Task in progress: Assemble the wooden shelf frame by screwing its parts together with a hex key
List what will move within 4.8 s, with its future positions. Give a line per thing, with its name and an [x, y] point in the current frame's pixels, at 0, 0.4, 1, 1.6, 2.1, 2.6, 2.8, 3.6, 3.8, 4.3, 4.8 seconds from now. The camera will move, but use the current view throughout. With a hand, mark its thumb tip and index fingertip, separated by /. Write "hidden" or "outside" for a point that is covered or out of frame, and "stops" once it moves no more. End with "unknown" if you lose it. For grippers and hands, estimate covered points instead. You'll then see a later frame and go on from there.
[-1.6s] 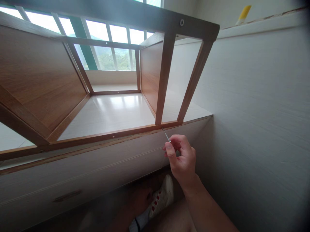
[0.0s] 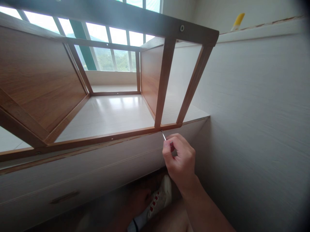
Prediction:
right hand: [167, 143]/[167, 153] [170, 141]/[172, 157] [168, 146]/[172, 143] [167, 142]/[160, 152] [170, 139]/[160, 151] [163, 147]/[170, 149] [162, 147]/[169, 150] [167, 146]/[167, 150] [166, 145]/[166, 153] [166, 144]/[166, 154] [166, 147]/[170, 149]

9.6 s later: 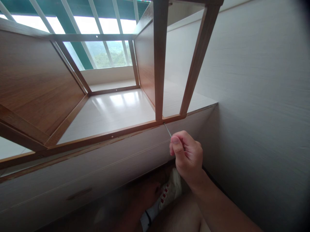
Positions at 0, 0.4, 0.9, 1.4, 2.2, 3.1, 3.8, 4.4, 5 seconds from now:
right hand: [172, 139]/[172, 148] [173, 139]/[172, 148] [173, 139]/[172, 148] [175, 139]/[173, 149] [177, 136]/[171, 148] stops

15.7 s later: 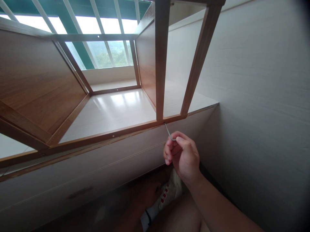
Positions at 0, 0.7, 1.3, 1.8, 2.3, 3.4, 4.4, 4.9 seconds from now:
right hand: [176, 138]/[171, 143] [175, 138]/[172, 143] [174, 139]/[170, 145] [173, 140]/[169, 144] [165, 144]/[163, 149] [175, 141]/[170, 144] [173, 140]/[169, 144] [179, 137]/[174, 140]

